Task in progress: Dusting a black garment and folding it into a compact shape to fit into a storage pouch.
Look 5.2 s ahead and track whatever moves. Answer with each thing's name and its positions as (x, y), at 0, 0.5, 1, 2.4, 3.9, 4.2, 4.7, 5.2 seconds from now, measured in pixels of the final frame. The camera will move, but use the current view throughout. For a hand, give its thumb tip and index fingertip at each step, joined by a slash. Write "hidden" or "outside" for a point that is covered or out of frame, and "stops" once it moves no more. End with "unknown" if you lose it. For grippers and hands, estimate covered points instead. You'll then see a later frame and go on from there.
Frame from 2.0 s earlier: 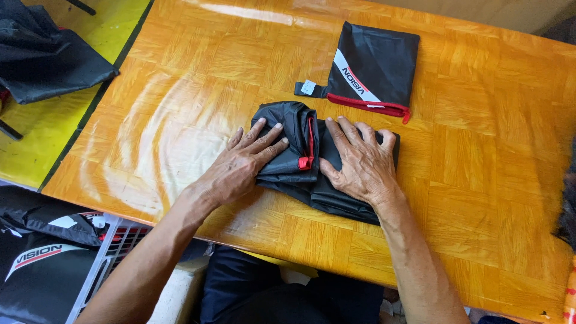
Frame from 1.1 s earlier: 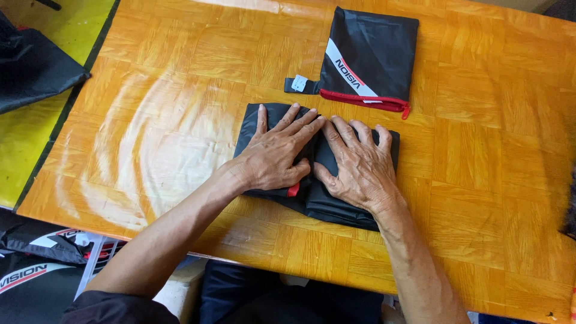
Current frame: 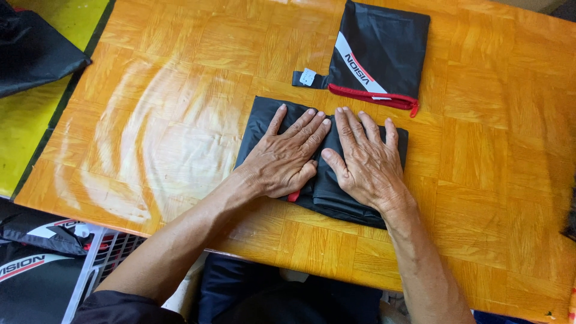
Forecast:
folded black garment: (320, 162) (320, 162) (322, 161) (323, 163) (320, 150) (312, 149) (297, 146) (290, 147)
left hand: (312, 166)/(329, 123) (320, 176)/(326, 110) (321, 188)/(315, 109) (324, 183)/(335, 130) (330, 172)/(320, 154) (309, 191)/(314, 156) (280, 203)/(291, 132) (255, 122)/(267, 125)
right hand: (322, 150)/(335, 109) (318, 161)/(310, 139) (315, 169)/(303, 151) (335, 151)/(367, 93) (311, 180)/(356, 134) (300, 186)/(342, 133) (285, 199)/(307, 140) (306, 197)/(288, 157)

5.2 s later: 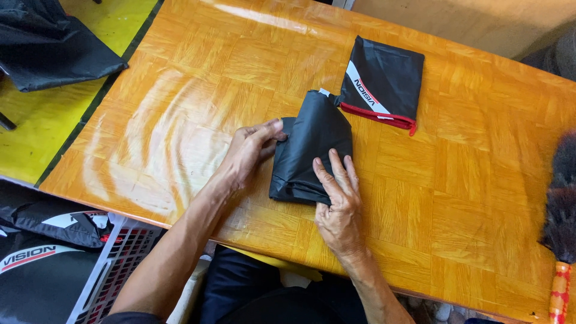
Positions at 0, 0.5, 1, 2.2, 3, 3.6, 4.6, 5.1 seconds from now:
folded black garment: (311, 153) (311, 155) (347, 161) (374, 130) (379, 131) (383, 133) (364, 153) (358, 116)
left hand: (283, 129)/(289, 134) (308, 121)/(292, 134) (333, 149)/(318, 127) (355, 156)/(340, 109) (363, 151)/(348, 123) (363, 159)/(348, 126) (361, 173)/(346, 140) (353, 132)/(338, 112)
right hand: (324, 198)/(312, 160) (305, 209)/(311, 168) (371, 149)/(376, 133) (375, 135)/(404, 114) (387, 140)/(419, 114) (372, 157)/(404, 125) (367, 76)/(378, 73) (358, 94)/(400, 63)

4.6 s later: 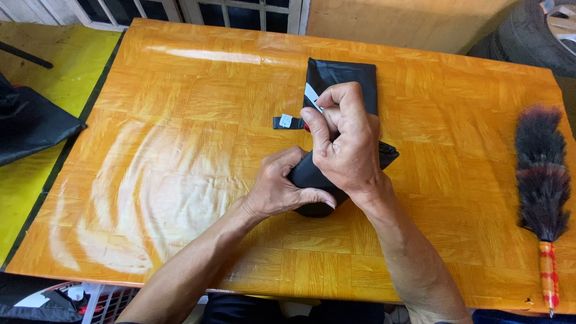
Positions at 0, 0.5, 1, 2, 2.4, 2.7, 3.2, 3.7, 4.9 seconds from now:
folded black garment: (328, 178) (313, 144) (305, 134) (293, 122) (288, 115) (293, 133) (298, 159) (307, 186) (303, 183)
left hand: (329, 198)/(309, 168) (315, 158)/(297, 141) (303, 152)/(278, 145) (293, 144)/(269, 140) (287, 144)/(284, 123) (301, 144)/(284, 115) (300, 143)/(266, 101) (316, 152)/(299, 110) (325, 176)/(321, 143)
right hand: (310, 110)/(318, 106) (306, 128)/(338, 93) (318, 120)/(346, 101) (358, 95)/(354, 81) (282, 121)/(309, 109) (318, 119)/(323, 97) (332, 120)/(325, 104) (310, 121)/(318, 139) (330, 174)/(333, 141)

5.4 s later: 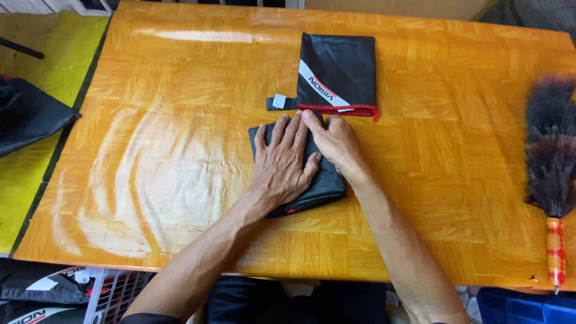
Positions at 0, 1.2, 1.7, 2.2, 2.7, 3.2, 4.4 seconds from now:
folded black garment: (299, 165) (303, 136) (288, 139) (275, 146) (277, 120) stops
left hand: (320, 156)/(308, 116) (303, 139)/(292, 118) (279, 115)/(255, 90) (297, 189)/(291, 122) (286, 145)/(286, 102) (275, 141)/(290, 109) (277, 137)/(286, 108)
right hand: (303, 111)/(315, 129) (331, 119)/(341, 108) (300, 115)/(313, 125) (300, 134)/(310, 133) (289, 130)/(307, 135) (302, 123)/(321, 105) (294, 127)/(322, 91)

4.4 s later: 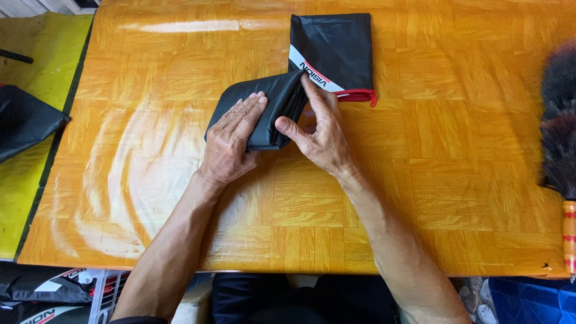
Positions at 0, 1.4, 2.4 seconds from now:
folded black garment: (257, 112) (252, 105) (270, 110)
left hand: (261, 130)/(268, 98) (257, 132)/(261, 89) (268, 126)/(263, 105)
right hand: (278, 118)/(308, 77) (262, 138)/(273, 116) (290, 108)/(317, 80)

